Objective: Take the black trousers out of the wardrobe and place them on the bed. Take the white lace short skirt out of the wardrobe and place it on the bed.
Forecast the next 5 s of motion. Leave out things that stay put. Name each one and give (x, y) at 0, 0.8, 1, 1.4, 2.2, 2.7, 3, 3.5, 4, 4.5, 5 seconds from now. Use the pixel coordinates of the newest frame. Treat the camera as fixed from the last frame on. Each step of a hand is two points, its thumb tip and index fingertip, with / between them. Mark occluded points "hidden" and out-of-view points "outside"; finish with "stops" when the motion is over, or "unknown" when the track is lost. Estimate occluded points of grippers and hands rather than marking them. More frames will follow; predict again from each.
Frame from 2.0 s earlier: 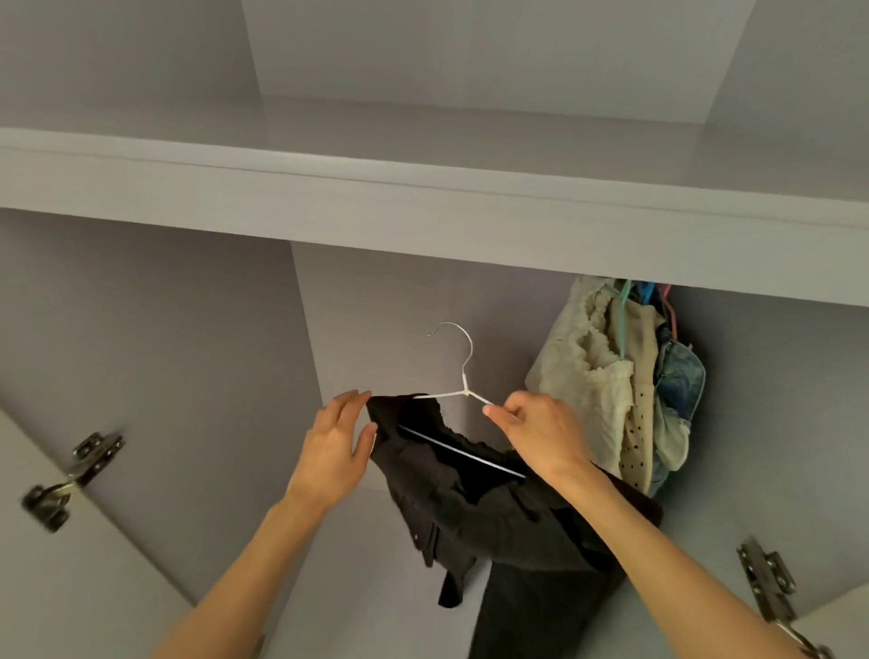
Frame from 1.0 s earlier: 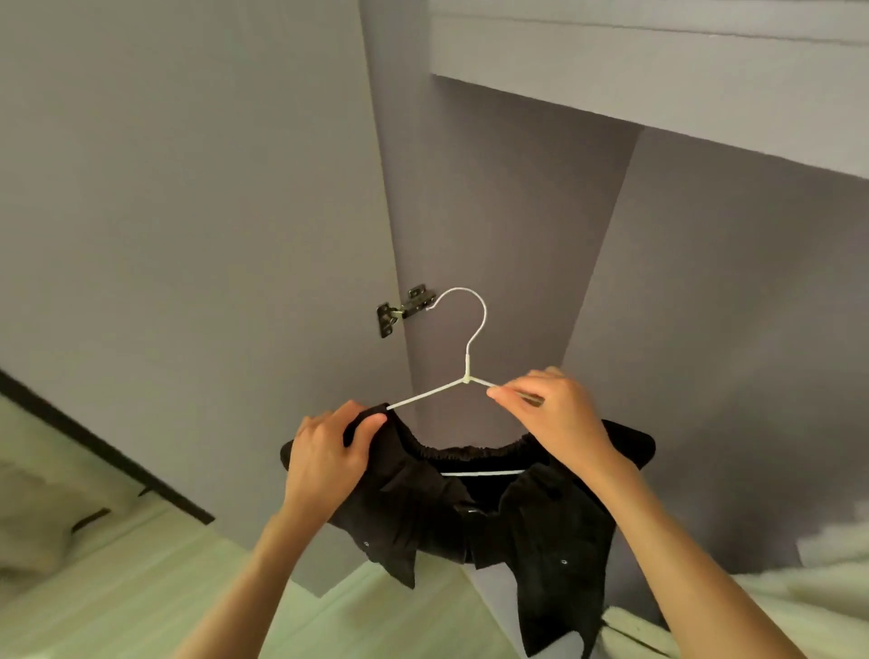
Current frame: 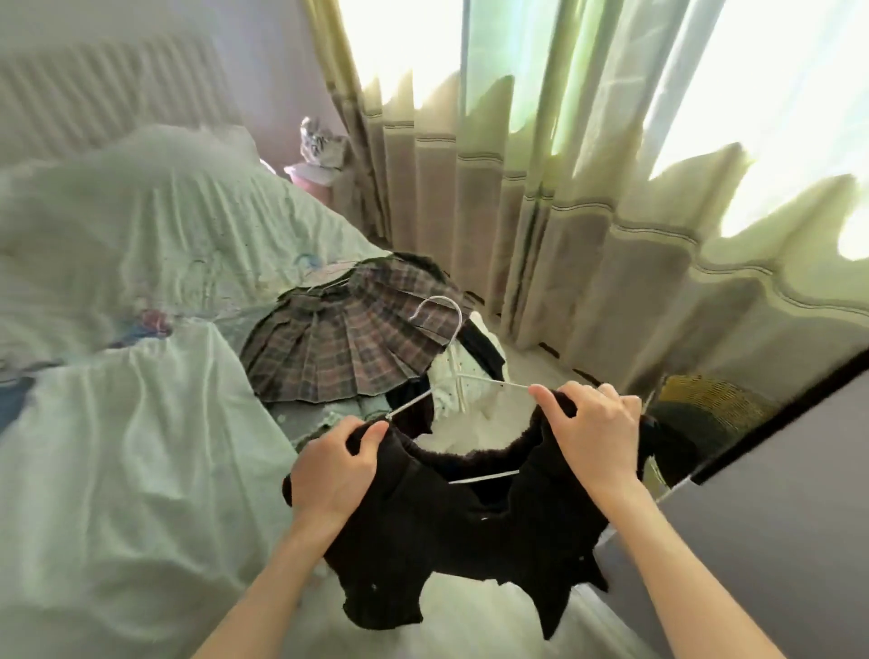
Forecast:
black trousers on a white hanger: (468, 543) (398, 243) (394, 186) (355, 214) (352, 317) (352, 291) (396, 288) stops
left hand: (376, 415)/(371, 420) (284, 86)/(276, 109) (275, 4)/(264, 33) (263, 84)/(259, 104) (278, 238)/(278, 248) (320, 218)/(315, 209) (383, 226)/(384, 230) (513, 341)/(531, 337) (683, 571)/(717, 587) outside unknown
right hand: (530, 386)/(558, 410) (432, 29)/(460, 68) outside (363, 55)/(384, 74) (342, 215)/(350, 221) (351, 208)/(355, 200) (406, 204)/(418, 206) (549, 353)/(574, 366) outside outside unknown

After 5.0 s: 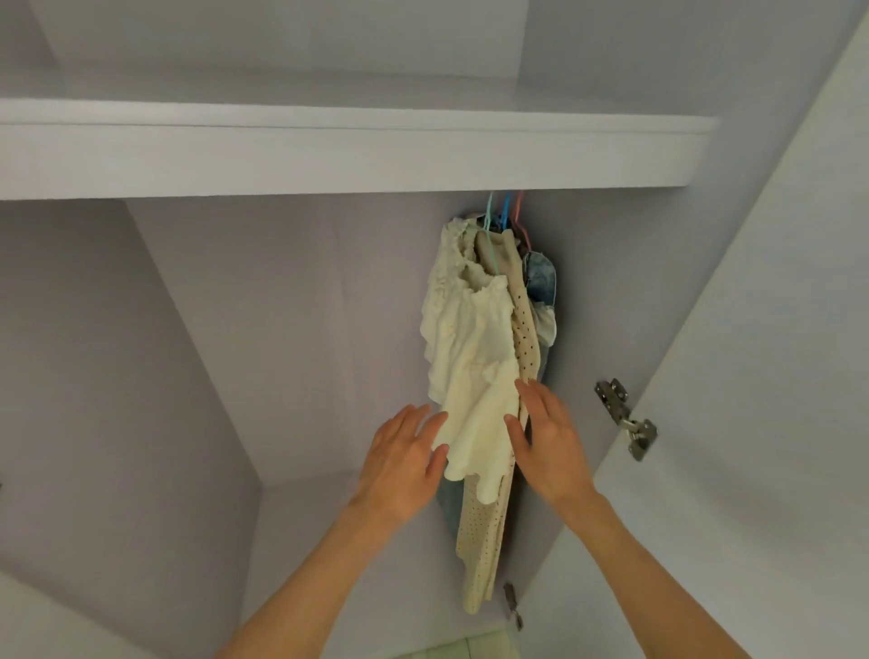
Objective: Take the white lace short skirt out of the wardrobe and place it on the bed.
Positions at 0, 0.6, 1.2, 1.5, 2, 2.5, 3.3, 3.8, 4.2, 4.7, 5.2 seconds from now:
white lace short skirt on a mint hanger: (471, 353) (474, 360) (446, 379) (448, 386) (438, 406) (398, 489) outside outside outside hidden hidden
left hand: (447, 442)/(441, 407) (522, 337)/(496, 299) (471, 296)/(462, 310) (466, 279)/(460, 294) (451, 316)/(442, 332) (324, 419)/(310, 409) outside outside unknown
right hand: (510, 421)/(518, 385) (527, 303)/(537, 267) (526, 305)/(540, 271) (523, 305)/(539, 270) (462, 264)/(463, 251) (363, 352)/(358, 363) (161, 573)/(225, 554) outside unknown

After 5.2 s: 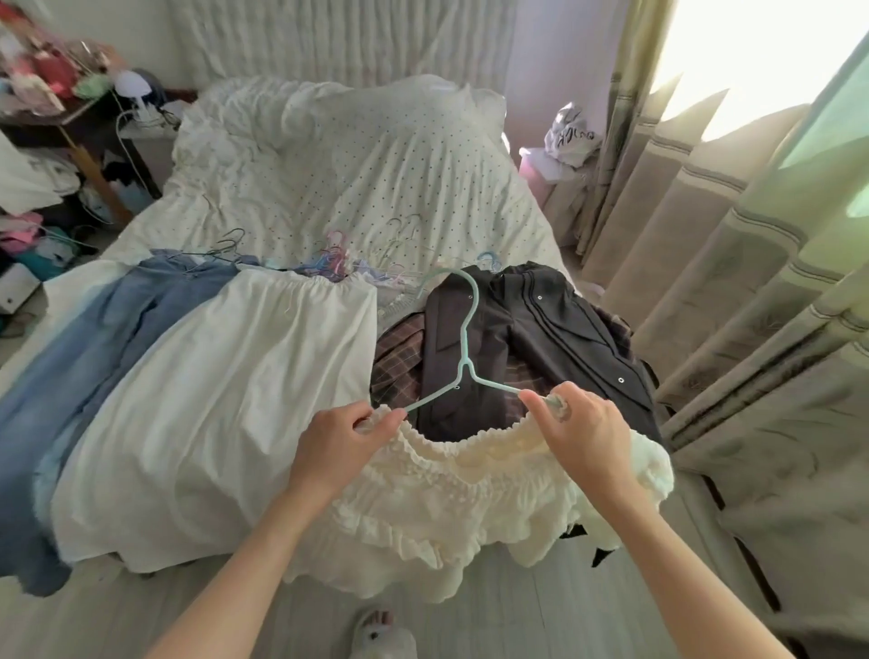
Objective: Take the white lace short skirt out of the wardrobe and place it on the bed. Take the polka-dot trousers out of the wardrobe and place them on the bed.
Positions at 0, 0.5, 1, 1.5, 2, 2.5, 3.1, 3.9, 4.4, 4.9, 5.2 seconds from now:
white lace short skirt on a mint hanger: (468, 510) (528, 364) (530, 307) (522, 328) (467, 306) stops
left hand: (404, 416)/(347, 435) (490, 278)/(482, 292) (482, 231)/(474, 241) (469, 264)/(463, 260) (436, 258)/(416, 258) (310, 475)/(269, 482) unknown
right hand: (522, 392)/(560, 422) (589, 268)/(621, 287) (553, 220)/(573, 235) (533, 257)/(538, 258) (466, 246)/(458, 240) (324, 425)/(278, 412) unknown

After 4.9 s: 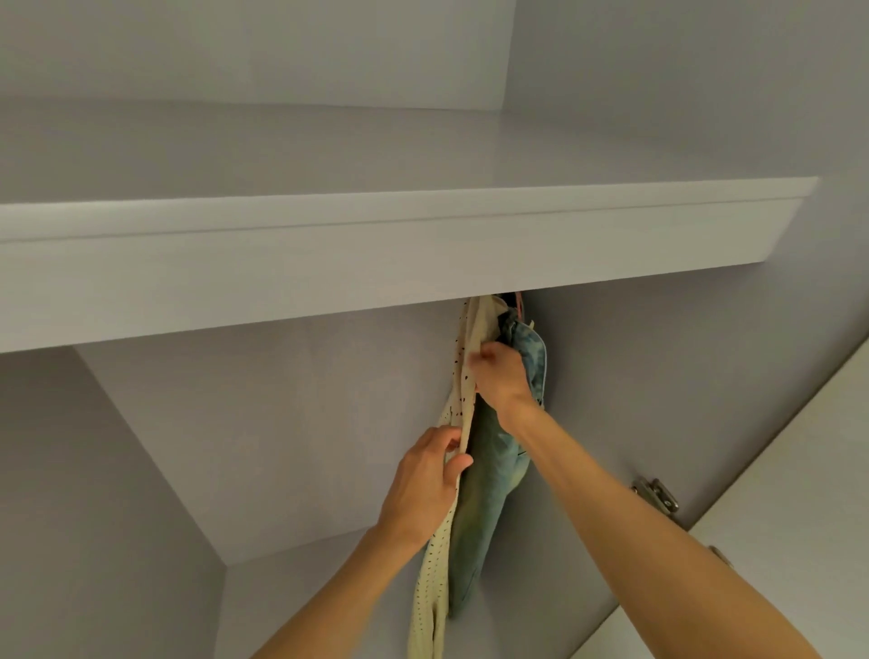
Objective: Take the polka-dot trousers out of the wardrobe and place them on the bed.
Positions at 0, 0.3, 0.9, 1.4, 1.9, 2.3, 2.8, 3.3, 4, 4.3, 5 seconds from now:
beige polka-dot trousers on a blue hanger: (459, 408) (460, 403) (562, 556) outside hidden hidden hidden hidden hidden hidden hidden
left hand: (466, 447)/(465, 428) (478, 446)/(475, 422) (485, 500)/(461, 453) outside outside unknown
right hand: (475, 358)/(467, 363) (483, 348)/(474, 353) (642, 503)/(646, 523) outside unknown

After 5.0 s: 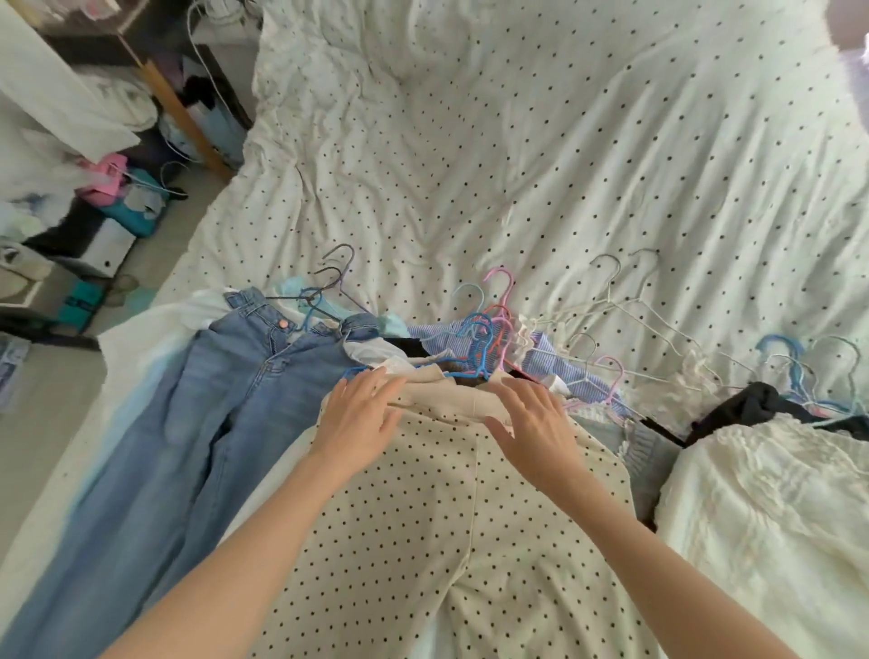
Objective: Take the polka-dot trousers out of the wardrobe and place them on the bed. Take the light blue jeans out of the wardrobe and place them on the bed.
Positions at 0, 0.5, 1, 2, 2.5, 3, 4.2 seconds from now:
beige polka-dot trousers on a blue hanger: (462, 543) (441, 571) stops
left hand: (393, 408)/(396, 384) outside unknown
right hand: (486, 426)/(492, 394) outside/(263, 627) outside unknown

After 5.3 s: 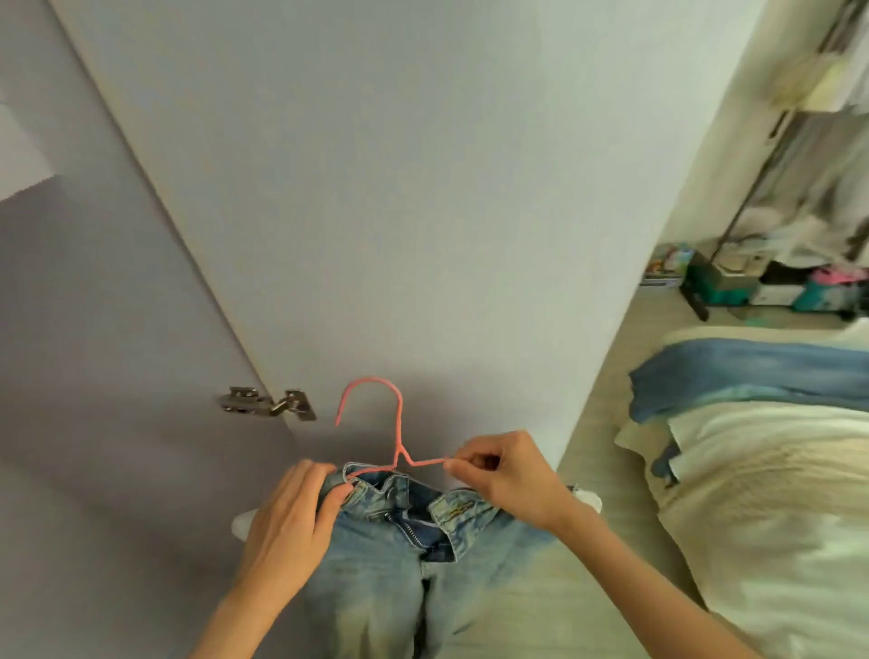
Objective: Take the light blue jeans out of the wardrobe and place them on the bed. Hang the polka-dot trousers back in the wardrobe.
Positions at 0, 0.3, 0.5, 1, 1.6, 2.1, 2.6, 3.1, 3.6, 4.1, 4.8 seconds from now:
light blue jeans on a pink hanger: (421, 571) (573, 595) (729, 638) outside hidden hidden outside outside stops
left hand: (348, 478)/(338, 480) (608, 477)/(579, 486) (817, 520)/(754, 527) outside unknown
right hand: (442, 463)/(454, 485) (743, 507)/(743, 532) outside unknown

